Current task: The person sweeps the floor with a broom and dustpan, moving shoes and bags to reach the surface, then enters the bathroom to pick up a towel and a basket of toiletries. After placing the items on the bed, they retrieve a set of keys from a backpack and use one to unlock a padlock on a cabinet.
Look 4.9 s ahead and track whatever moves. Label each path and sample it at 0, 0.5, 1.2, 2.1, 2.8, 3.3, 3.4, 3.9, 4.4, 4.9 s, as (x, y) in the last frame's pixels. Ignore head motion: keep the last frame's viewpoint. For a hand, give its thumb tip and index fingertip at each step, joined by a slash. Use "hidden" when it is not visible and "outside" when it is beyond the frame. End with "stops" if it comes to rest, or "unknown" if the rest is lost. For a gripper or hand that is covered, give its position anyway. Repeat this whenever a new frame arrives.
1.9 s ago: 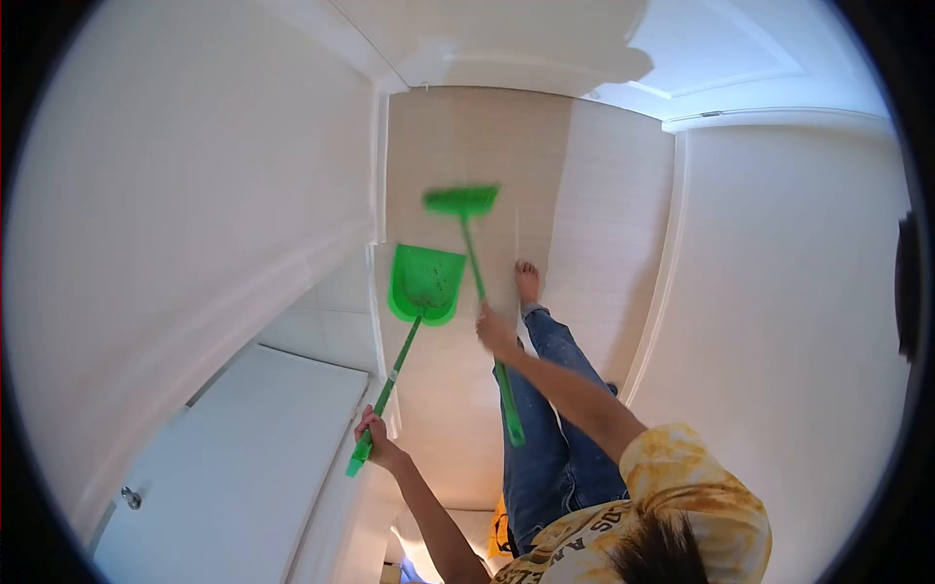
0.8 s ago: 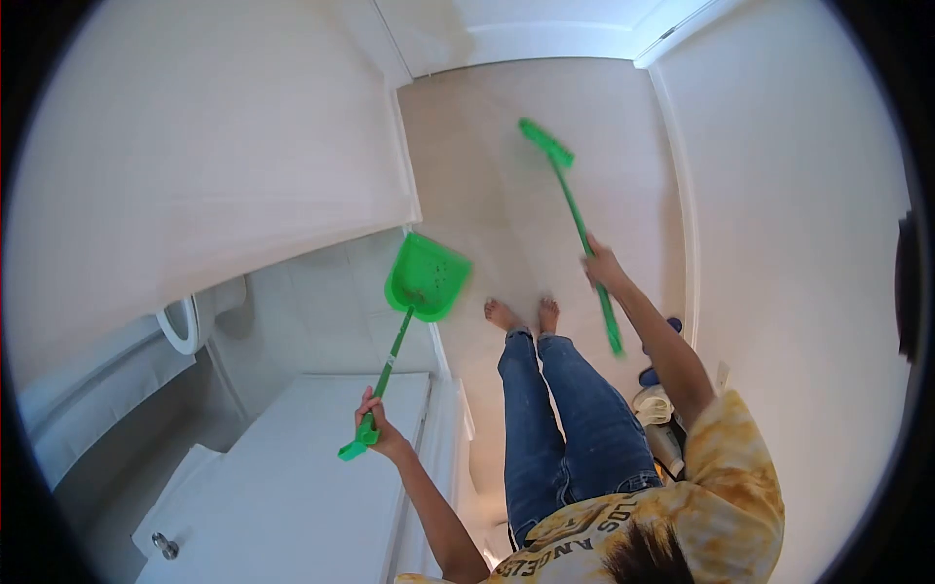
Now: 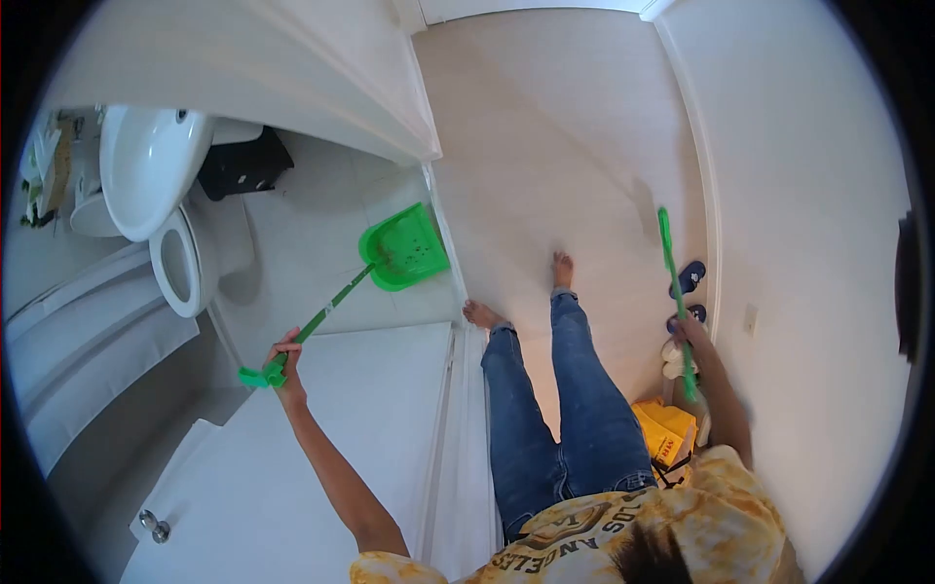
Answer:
green broom: (672, 270) (517, 263) (502, 266) (480, 284) (503, 305) (376, 304) (354, 267) (327, 253) (304, 175) (270, 237)
green long-handled dustpan: (402, 250) (380, 260) (383, 257) (360, 283) (347, 290) (310, 315) (299, 318) (266, 316) (261, 318) (272, 335)
left hand: (298, 347)/(296, 349) (309, 342)/(307, 344) (305, 340)/(302, 344) (310, 346)/(305, 346) (302, 344)/(300, 345) (295, 349)/(293, 354) (295, 371)/(293, 374) (308, 378)/(303, 380) (305, 379)/(300, 382) (316, 383)/(312, 384)
right hand: (672, 318)/(669, 312) (590, 356)/(582, 326) (603, 363)/(584, 317) (509, 280)/(515, 279) (637, 351)/(613, 321) (436, 338)/(426, 318) (445, 338)/(427, 291) (367, 282)/(359, 256) (339, 195)/(320, 180) (306, 241)/(292, 232)

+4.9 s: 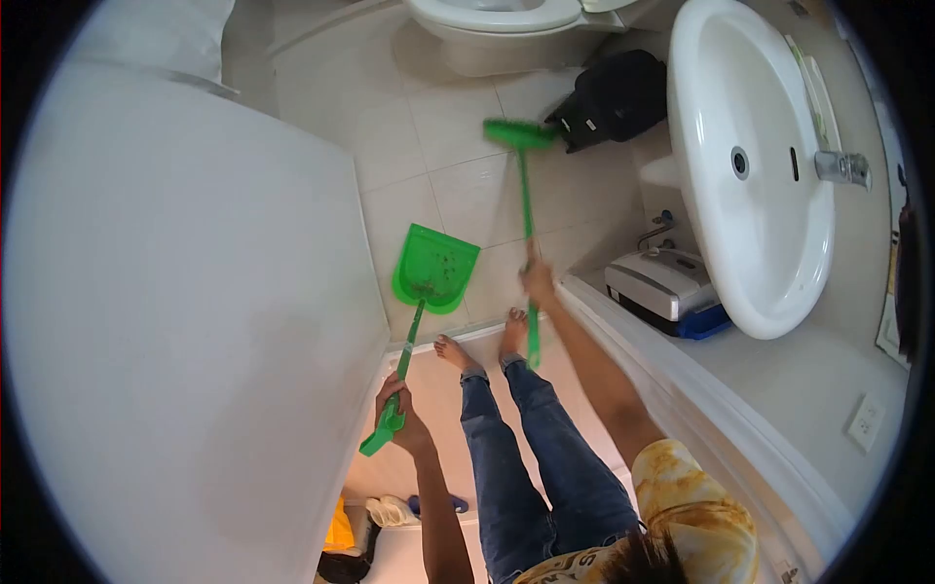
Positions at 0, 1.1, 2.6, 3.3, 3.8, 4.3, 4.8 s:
green broom: (526, 204) (461, 251) (401, 349) (511, 343) (564, 308) (459, 421) (501, 375)
green long-handled dustpan: (434, 272) (386, 288) (442, 413) (430, 422) (404, 350) (397, 312) (418, 292)
left hand: (401, 388)/(399, 385) (327, 422)/(327, 418) (465, 544)/(464, 551) (474, 547)/(475, 554) (397, 451)/(401, 454) (363, 395)/(344, 381) (412, 305)/(430, 300)
right hand: (524, 274)/(531, 244) (515, 313)/(498, 280) (434, 389)/(426, 363) (589, 369)/(558, 348) (581, 343)/(579, 329) (493, 491)/(497, 455) (570, 517)/(573, 484)

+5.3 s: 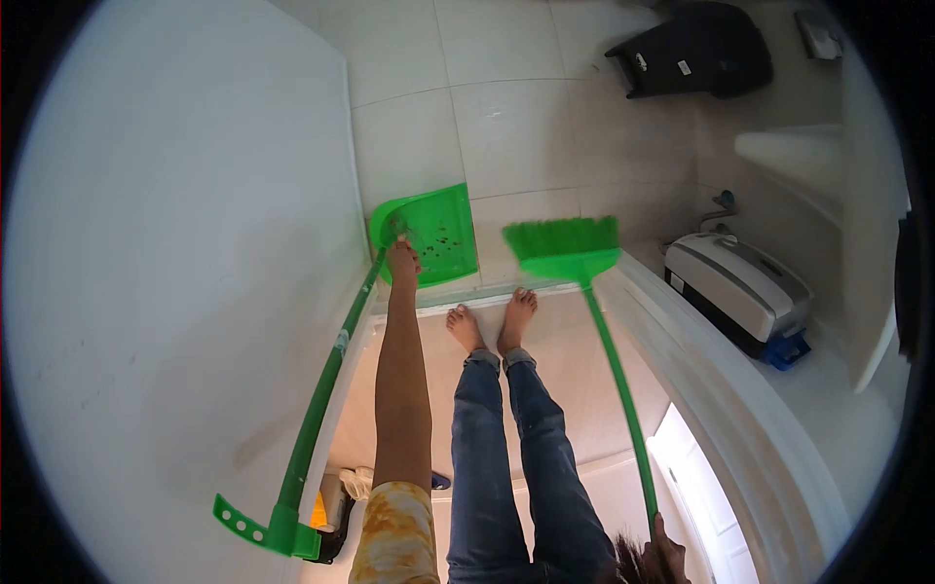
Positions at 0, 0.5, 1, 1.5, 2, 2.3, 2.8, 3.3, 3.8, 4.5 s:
green broom: (608, 343) (624, 309) (538, 365) (476, 439) (476, 460) (479, 496) (541, 567) (606, 571) (465, 391) (623, 484)
green long-handled dustpan: (427, 238) (427, 238) (427, 238) (422, 262) (428, 269) (432, 267) (474, 348) (536, 428) (474, 413) (458, 390)
left hand: (401, 232)/(409, 242) (402, 256)/(407, 246) (378, 385)/(314, 374) (320, 440)/(325, 453) (342, 495)/(345, 513) (364, 516)/(365, 529) outside outside outside outside
right hand: (651, 550)/(648, 535) (653, 534)/(674, 495) (560, 492)/(570, 442) (463, 543)/(484, 501) (436, 535)/(464, 503) (439, 582)/(451, 566) outside outside (526, 459)/(509, 437) (613, 541)/(630, 511)

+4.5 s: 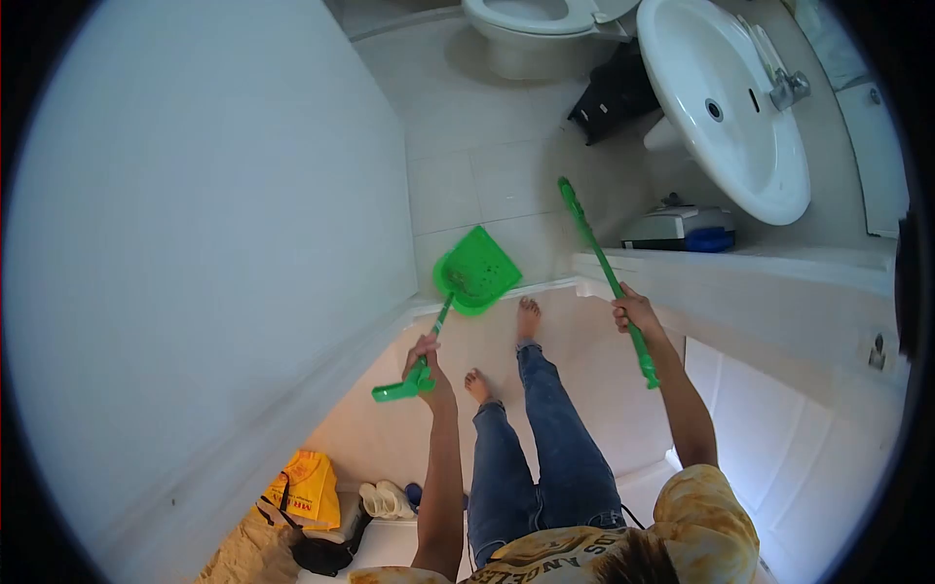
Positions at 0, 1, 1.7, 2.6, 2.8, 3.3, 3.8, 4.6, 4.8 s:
green broom: (602, 263) (616, 551) (719, 501) (753, 371) (753, 371) hidden hidden hidden hidden
green long-handled dustpan: (475, 273) (529, 380) (682, 385) (678, 368) (678, 368) (678, 368) hidden hidden hidden
white towel: outside outside outside outside outside outside outside (134, 14) (131, 5)
left hand: (432, 345)/(436, 346) (504, 513)/(513, 508) (769, 428)/(768, 434) (696, 494)/(697, 483) (490, 572)/(489, 575) (284, 500)/(294, 502) (183, 294)/(191, 293) outside unknown
right hand: (616, 303)/(621, 283) outside (730, 521)/(728, 526) (782, 406)/(778, 396) (670, 505)/(664, 505) (385, 359)/(392, 339) outside unknown

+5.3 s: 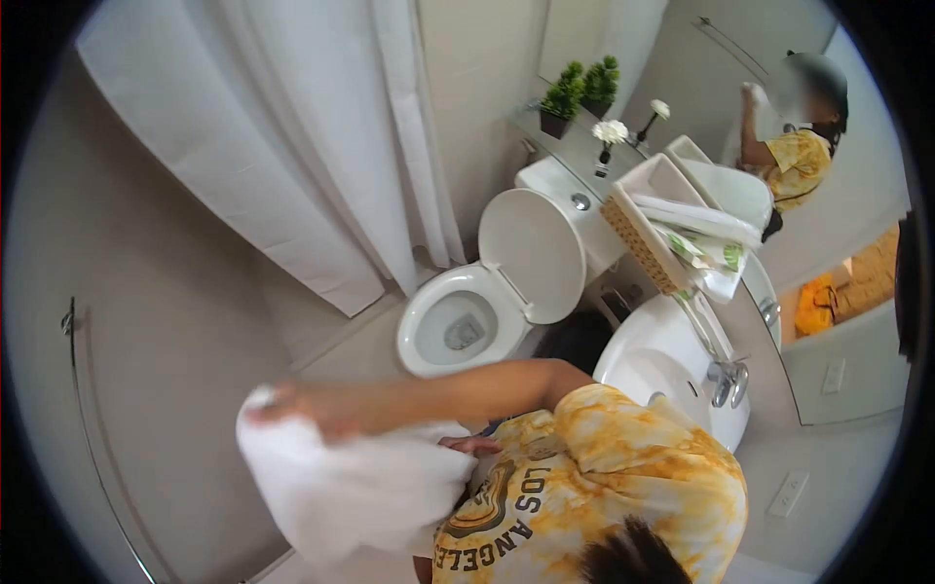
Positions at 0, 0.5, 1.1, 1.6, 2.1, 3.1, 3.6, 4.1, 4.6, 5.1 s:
white towel: (351, 482) (351, 487) (387, 489) (390, 525) (419, 533) (480, 576) (549, 568) (598, 564) outside (628, 581)
woven basket of toiletries: (672, 234) (671, 229) (680, 206) (459, 389) (422, 369) (365, 467) outside outside outside outside
left hand: (362, 456)/(347, 434) (355, 517)/(358, 513) (382, 494)/(408, 449) (430, 466)/(414, 442) (400, 463)/(391, 445) (416, 561)/(401, 549) outside outside outside outside
right hand: (272, 411)/(290, 409) (676, 249)/(655, 245) (709, 249)/(687, 244) (501, 394)/(494, 391) (582, 216)/(581, 210) (574, 197)/(585, 191) (434, 234)/(435, 222) outside/(418, 583) unknown

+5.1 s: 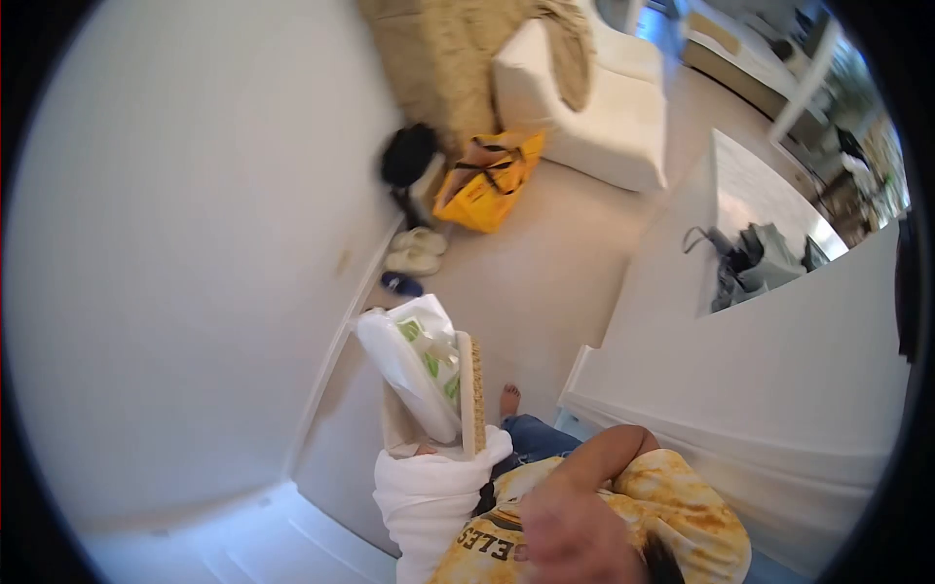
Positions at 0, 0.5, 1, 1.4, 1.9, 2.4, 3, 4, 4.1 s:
white towel: (431, 496) (405, 274) (514, 199) (581, 109) (587, 77) (608, 120) stops
woven basket of toiletries: (428, 380) (533, 143) (688, 142) (669, 120) (651, 124) (635, 133) (622, 128) stops
yellow tote bag: (486, 181) (486, 181) (486, 181) (486, 181) (486, 181) (486, 181) (490, 157) (470, 192) (472, 195)
left hand: (436, 387)/(439, 374) (455, 149)/(464, 153) (568, 118)/(565, 111) (602, 53)/(604, 49) (600, 31)/(600, 33) (563, 175)/(564, 179) (484, 175)/(482, 170) (505, 206)/(500, 204) (504, 207)/(500, 204)
right hand: (533, 579)/(546, 562) (544, 168)/(552, 170) (696, 158)/(692, 163) (678, 129)/(680, 131) (660, 129)/(663, 132) (642, 135)/(650, 142) (509, 159)/(505, 161) (475, 173)/(476, 177) (479, 188)/(480, 187)

